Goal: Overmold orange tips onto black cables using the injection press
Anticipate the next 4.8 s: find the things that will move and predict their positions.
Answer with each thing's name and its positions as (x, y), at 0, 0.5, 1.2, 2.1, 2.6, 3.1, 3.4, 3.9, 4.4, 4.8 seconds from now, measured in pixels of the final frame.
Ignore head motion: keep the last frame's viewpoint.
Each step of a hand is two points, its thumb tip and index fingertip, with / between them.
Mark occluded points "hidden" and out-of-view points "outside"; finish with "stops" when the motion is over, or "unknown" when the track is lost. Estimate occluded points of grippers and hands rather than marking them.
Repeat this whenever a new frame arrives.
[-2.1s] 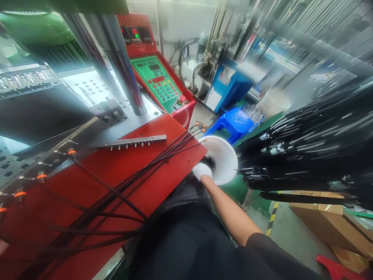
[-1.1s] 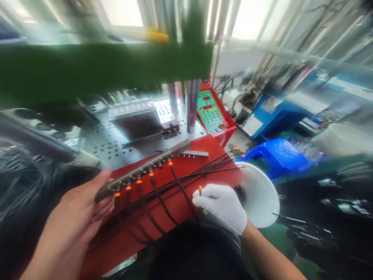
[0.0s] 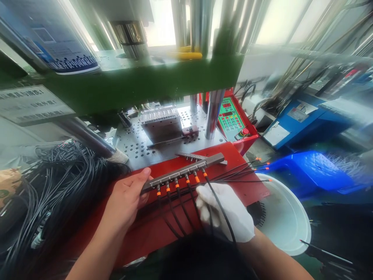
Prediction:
steel pin fixture bar: (183, 171) (185, 171) (160, 144) hidden hidden hidden hidden hidden hidden hidden
bunch of orange-tipped black cables: (184, 212) (185, 211) (173, 179) (178, 159) (179, 153) (175, 152) (176, 152) stops
left hand: (148, 170)/(152, 188) (152, 172)/(149, 193) (140, 143)/(133, 156) unknown
right hand: (198, 188)/(197, 209) (200, 186)/(194, 204) (184, 129)/(192, 139) unknown

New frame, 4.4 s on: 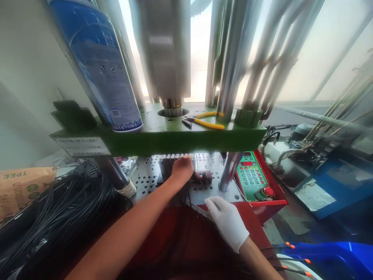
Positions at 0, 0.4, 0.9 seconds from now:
left hand: (187, 162)/(188, 164) (183, 167)/(186, 165) (178, 166)/(181, 164)

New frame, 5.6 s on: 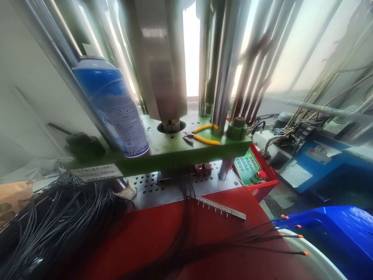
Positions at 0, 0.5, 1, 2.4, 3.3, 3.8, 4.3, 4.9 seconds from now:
bunch of orange-tipped black cables: (227, 243) (227, 243) (227, 243) (227, 243) (205, 236) (200, 235) (210, 248) (201, 271)

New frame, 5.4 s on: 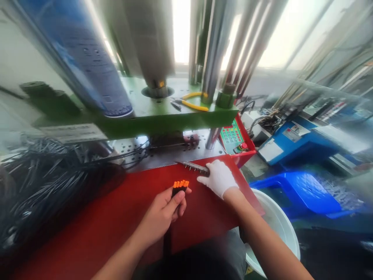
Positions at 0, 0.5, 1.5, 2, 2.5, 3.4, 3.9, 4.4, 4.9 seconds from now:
steel pin fixture bar: (199, 167) (203, 183) (205, 170) (197, 169) (201, 170) (193, 171) (193, 173) (191, 176) (192, 175)
bunch of orange-tipped black cables: (177, 201) (175, 201) (185, 211) (189, 211) (184, 208) (183, 210) (177, 210) (173, 208) (183, 213)
left hand: (184, 193)/(188, 197) (186, 194)/(181, 203) (196, 205)/(189, 214) (201, 206)/(197, 213) (194, 201)/(189, 206) (195, 201)/(192, 208) (188, 199)/(183, 206) (188, 202)/(182, 202) (187, 204)/(190, 201)
right hand: (198, 176)/(205, 172) (210, 200)/(215, 200) (212, 176)/(201, 165) (207, 181)/(198, 167) (209, 180)/(199, 167) (203, 186)/(195, 172) (204, 185)/(194, 172) (201, 187)/(190, 175) (202, 188)/(193, 174)

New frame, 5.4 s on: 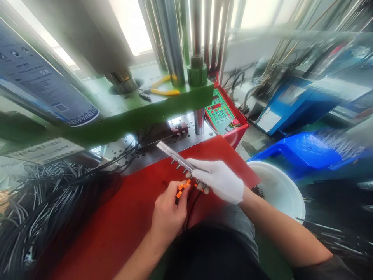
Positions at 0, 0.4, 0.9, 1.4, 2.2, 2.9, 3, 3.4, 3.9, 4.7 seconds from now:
steel pin fixture bar: (184, 163) (196, 147) (177, 165) (178, 165) (183, 165) (181, 167) (183, 166) (185, 167) (181, 171) (189, 169)
bunch of orange-tipped black cables: (179, 198) (166, 201) (169, 201) (178, 199) (171, 200) (174, 198) (172, 200) (175, 204) (174, 204) (177, 207)
left hand: (187, 190)/(187, 189) (178, 192)/(177, 196) (180, 192)/(179, 195) (186, 190)/(185, 193) (177, 187)/(178, 193) (183, 187)/(182, 192) (180, 185)/(181, 189) (171, 184)/(176, 190) (176, 190)/(174, 196) (164, 183)/(169, 192)
right hand: (195, 173)/(186, 161) (202, 161)/(193, 148) (189, 176)/(177, 165) (190, 179)/(182, 163) (190, 188)/(182, 178) (189, 188)/(178, 171) (188, 188)/(181, 175) (189, 187)/(181, 173) (188, 192)/(178, 170) (193, 189)/(184, 172)

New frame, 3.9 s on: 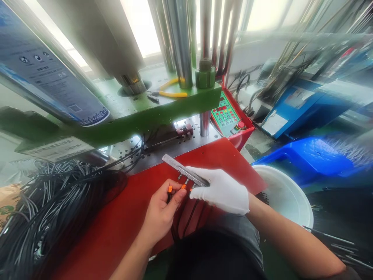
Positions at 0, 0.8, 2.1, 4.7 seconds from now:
bunch of orange-tipped black cables: (119, 161) (119, 161) (119, 161) (154, 175)
bunch of orange-tipped black cables: (179, 206) (182, 209) (186, 208) (193, 186)
left hand: (181, 192)/(179, 197) (170, 185)/(174, 193) (182, 178)/(183, 183) (166, 165)/(171, 164)

